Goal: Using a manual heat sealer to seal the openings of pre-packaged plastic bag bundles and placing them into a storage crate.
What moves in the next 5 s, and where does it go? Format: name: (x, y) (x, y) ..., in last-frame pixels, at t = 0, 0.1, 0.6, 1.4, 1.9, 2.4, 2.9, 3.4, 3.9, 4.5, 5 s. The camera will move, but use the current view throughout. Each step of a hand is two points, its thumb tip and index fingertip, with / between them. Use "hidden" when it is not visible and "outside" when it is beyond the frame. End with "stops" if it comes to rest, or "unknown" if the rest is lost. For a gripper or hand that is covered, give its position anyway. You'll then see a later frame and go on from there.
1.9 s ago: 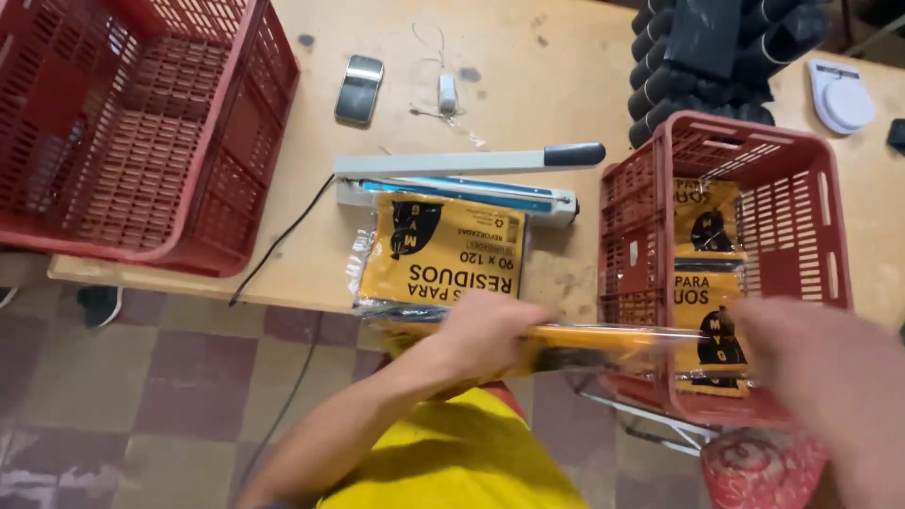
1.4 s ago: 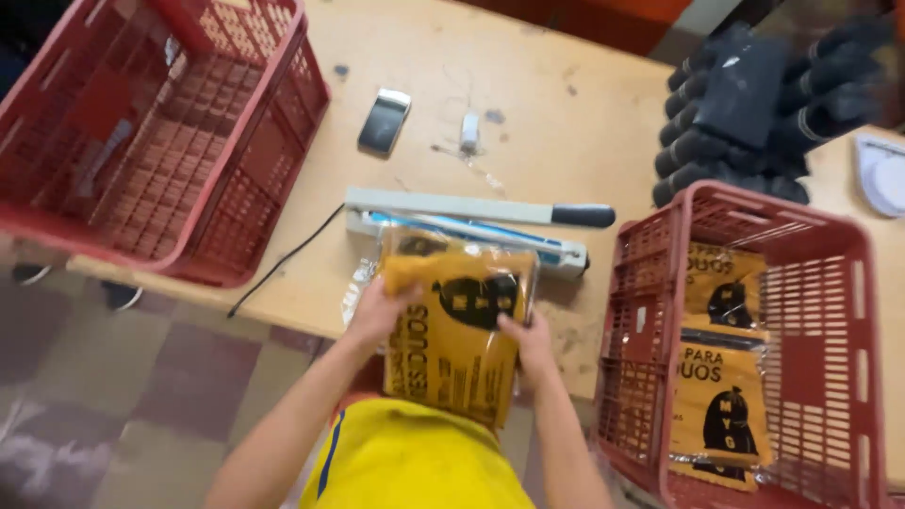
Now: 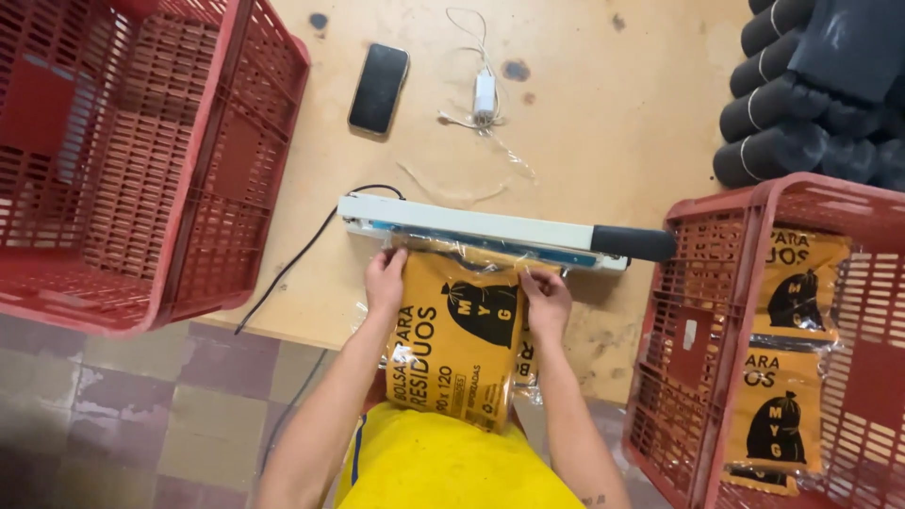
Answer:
white and blue heat sealer with black-handled lever: (495, 233) (495, 233) (495, 233) (483, 233) (493, 234) (484, 233) (481, 231) (487, 231) (492, 226) (512, 249) (512, 249)
yellow pack of garbage bags: (455, 336) (457, 337) (459, 330) (457, 330) (460, 331) (468, 322) (469, 326) (467, 336) (469, 349) (393, 420) (97, 211)
left hand: (409, 251)/(408, 252) (406, 260)/(405, 262) (412, 243)/(409, 244) (408, 244)/(406, 242) (417, 241)/(412, 246) (414, 252)/(413, 253) (419, 256)/(414, 253) (424, 260)/(414, 255) (433, 271)/(420, 258) (393, 388)/(379, 370) (4, 372)/outside
right hand: (520, 271)/(526, 272) (523, 271)/(523, 275) (540, 256)/(540, 263) (625, 203)/(646, 199) (606, 209)/(618, 204) (606, 206)/(609, 209) (604, 206)/(606, 211) (604, 209)/(607, 214) (612, 200)/(621, 201) (437, 436)/(419, 380) (166, 171)/(204, 126)

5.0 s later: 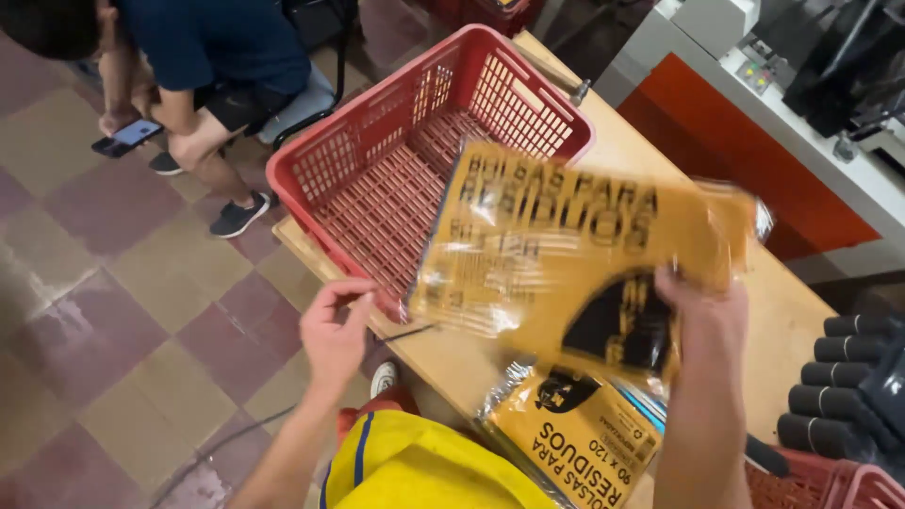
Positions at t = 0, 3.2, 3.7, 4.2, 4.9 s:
yellow pack of garbage bags: (580, 262) hidden (453, 145) stops
right hand: (635, 267)/(647, 252) outside outside outside outside

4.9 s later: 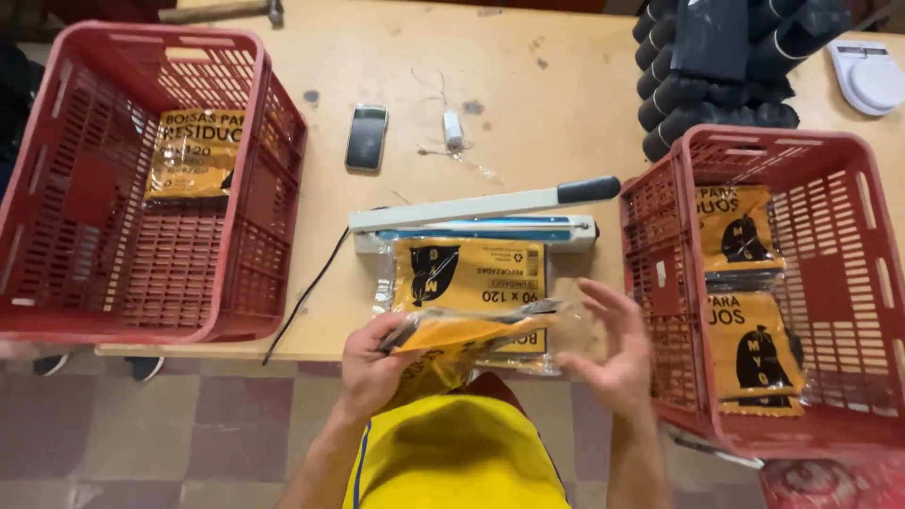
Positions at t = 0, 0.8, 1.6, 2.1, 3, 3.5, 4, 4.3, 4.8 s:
white and blue heat sealer with black-handled lever: (481, 216) (481, 216) (481, 216) (481, 216) (481, 234) (472, 229) (470, 233) (472, 232) (484, 220)
yellow pack of garbage bags: (474, 339) (466, 322) (467, 309) (467, 305) (470, 305) (471, 289) stops
left hand: (431, 346)/(425, 321) (413, 252)/(417, 253) (418, 249)/(412, 251) (414, 240)/(410, 244) (415, 242)/(416, 248) (414, 240)/(415, 250) (413, 246)/(415, 254) (418, 247)/(418, 254) (437, 251)/(425, 249)
right hand: (548, 352)/(591, 282) (544, 236)/(540, 239) (522, 245)/(523, 250) (523, 227)/(525, 232) (568, 190)/(580, 187) (571, 182)/(574, 186) (569, 181)/(574, 187) (569, 181)/(574, 188) (576, 157)/(581, 159)

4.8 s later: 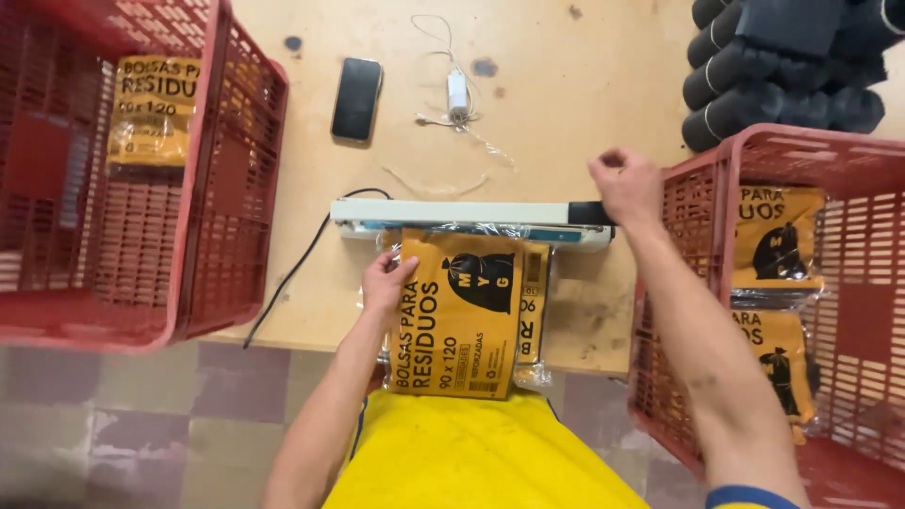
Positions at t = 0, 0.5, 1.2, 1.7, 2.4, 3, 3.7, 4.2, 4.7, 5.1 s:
white and blue heat sealer with black-handled lever: (481, 218) (460, 213) stops
yellow pack of garbage bags: (457, 314) (449, 338) (387, 302) (285, 306) (243, 288) (141, 89) (136, 95) stops
yellow pack of garbage bags: (778, 240) (778, 240) (778, 240) (778, 240) (778, 240) (778, 240) (778, 240) (743, 217) (901, 308) outside
left hand: (421, 263)/(409, 256) (435, 352)/(422, 327) (171, 347)/(143, 305) (120, 342)/(127, 316) (42, 319)/(43, 288) outside (326, 318)/(328, 312) (468, 409)/(471, 393) (524, 388)/(524, 371) (633, 467)/(639, 422)
right hand: (590, 163)/(597, 163) (503, 329)/(496, 257) (354, 363)/(349, 321) (237, 280)/(238, 261) (228, 244)/(233, 237) (244, 76)/(263, 76) (710, 347)/(710, 355) (737, 251)/(730, 268) (898, 313)/outside (729, 498)/(778, 453)

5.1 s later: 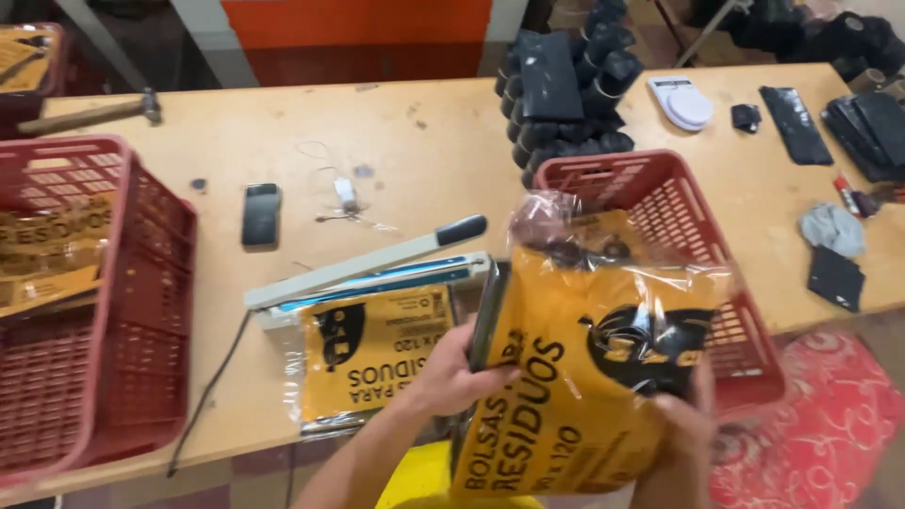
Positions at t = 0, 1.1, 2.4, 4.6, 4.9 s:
white and blue heat sealer with black-handled lever: (368, 273) (368, 273) (368, 273) hidden (402, 281)
yellow pack of garbage bags: (594, 375) (389, 393) (399, 379) (411, 359) (407, 357)
left hand: (530, 388)/(524, 354) (318, 342)/(331, 339) (328, 318)/(331, 326) (336, 320)/(341, 329) (331, 325)/(334, 332)
right hand: (628, 414)/(648, 367) (451, 304)/(453, 301) (445, 291)/(445, 295) unknown

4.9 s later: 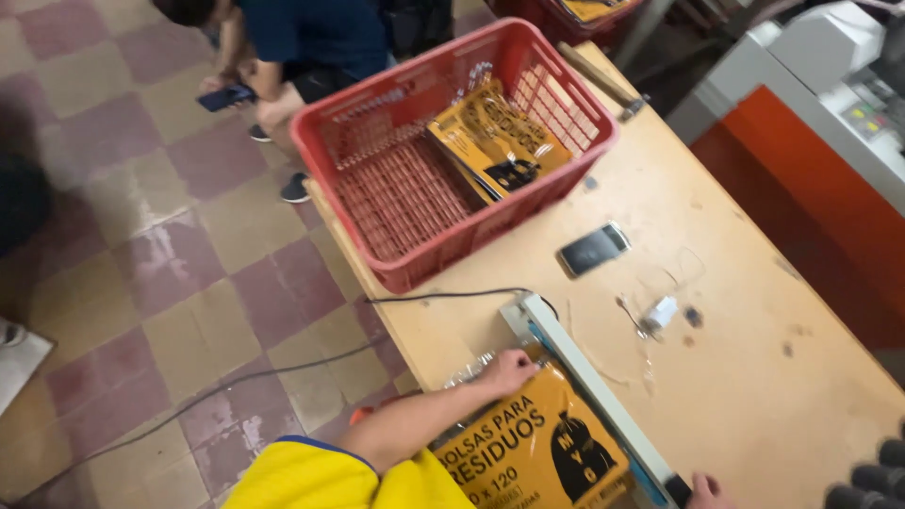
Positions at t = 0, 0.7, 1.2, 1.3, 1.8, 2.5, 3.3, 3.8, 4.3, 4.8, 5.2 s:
yellow pack of garbage bags: (530, 445) (514, 459) (491, 451) (491, 440) (486, 388) (493, 251) (499, 136) stops
left hand: (540, 374)/(533, 375) (537, 420)/(532, 412) (486, 414)/(490, 392) (480, 397)/(485, 376) (455, 320)/(462, 305) (432, 231)/(458, 208) (441, 113)/(442, 111) (485, 302)/(487, 299) outside outside outside
right hand: (689, 463)/(699, 465) outside (548, 503)/(575, 485) (553, 483)/(579, 464) (532, 387)/(535, 382) unknown

